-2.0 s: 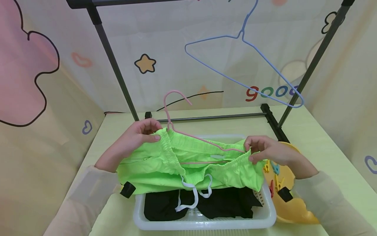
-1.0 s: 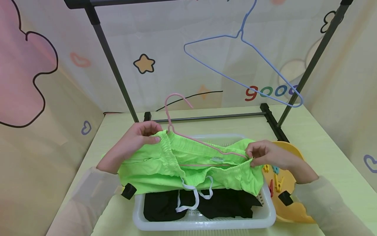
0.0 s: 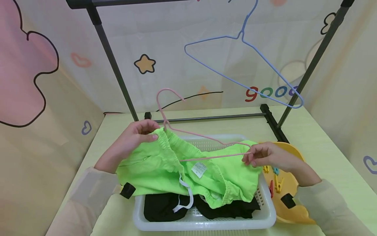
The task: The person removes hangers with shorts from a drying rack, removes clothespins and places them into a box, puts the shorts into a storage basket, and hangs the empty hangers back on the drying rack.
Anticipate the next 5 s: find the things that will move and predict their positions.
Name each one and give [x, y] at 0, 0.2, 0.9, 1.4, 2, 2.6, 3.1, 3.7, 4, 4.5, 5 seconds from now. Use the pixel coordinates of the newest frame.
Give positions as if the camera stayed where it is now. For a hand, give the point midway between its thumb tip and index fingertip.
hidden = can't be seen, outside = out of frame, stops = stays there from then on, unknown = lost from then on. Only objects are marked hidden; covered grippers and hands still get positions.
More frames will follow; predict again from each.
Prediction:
pink wire hanger: [172, 136] [172, 134] [179, 134] [184, 135] [187, 135] [188, 136] [195, 133] [213, 131] [223, 129] [233, 128] [242, 124]
neon green shorts: [188, 169] [188, 169] [193, 169] [196, 170] [198, 171] [198, 172] [197, 173] [195, 176] stops
left hand: [163, 133] [164, 132] [172, 133] [176, 133] [180, 132] [180, 135] [178, 136] [174, 138] [172, 137] [170, 138] [166, 139]
right hand: [249, 160] [248, 157] [242, 138] [235, 135] [226, 132] [226, 132] [232, 130] [247, 129] [256, 129] [265, 129] [274, 125]

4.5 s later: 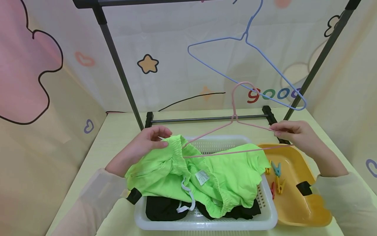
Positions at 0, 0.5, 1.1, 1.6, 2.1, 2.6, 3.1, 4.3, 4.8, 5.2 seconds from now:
pink wire hanger: [236, 128] [244, 125] [252, 119] [256, 116] [252, 111] [232, 117] [220, 114] [188, 99] [176, 89] [171, 79]
left hand: [173, 138] [169, 139] [163, 139] [161, 140] [161, 143] [161, 145] [157, 146] [142, 149] [140, 153] [141, 154]
right hand: [267, 130] [276, 127] [283, 124] [288, 122] [281, 121] [262, 122] [253, 119] [223, 103] [212, 95] [210, 86]

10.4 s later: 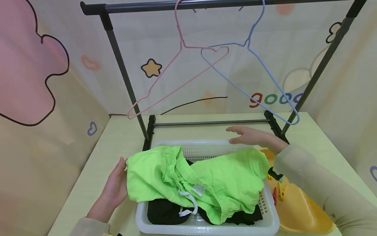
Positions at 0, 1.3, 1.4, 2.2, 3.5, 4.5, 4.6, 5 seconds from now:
left hand: [136, 156] [142, 154] [143, 154] [164, 161] [190, 183] [194, 196] [194, 194] [185, 176]
right hand: [227, 134] [243, 150] [244, 150] [234, 158] [219, 186] unknown

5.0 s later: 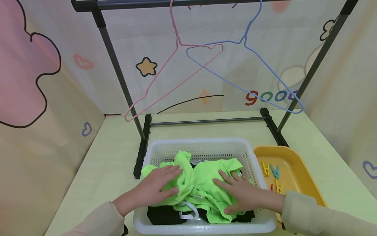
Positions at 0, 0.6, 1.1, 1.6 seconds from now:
right hand: [218, 189] [216, 192] [215, 199] [216, 199]

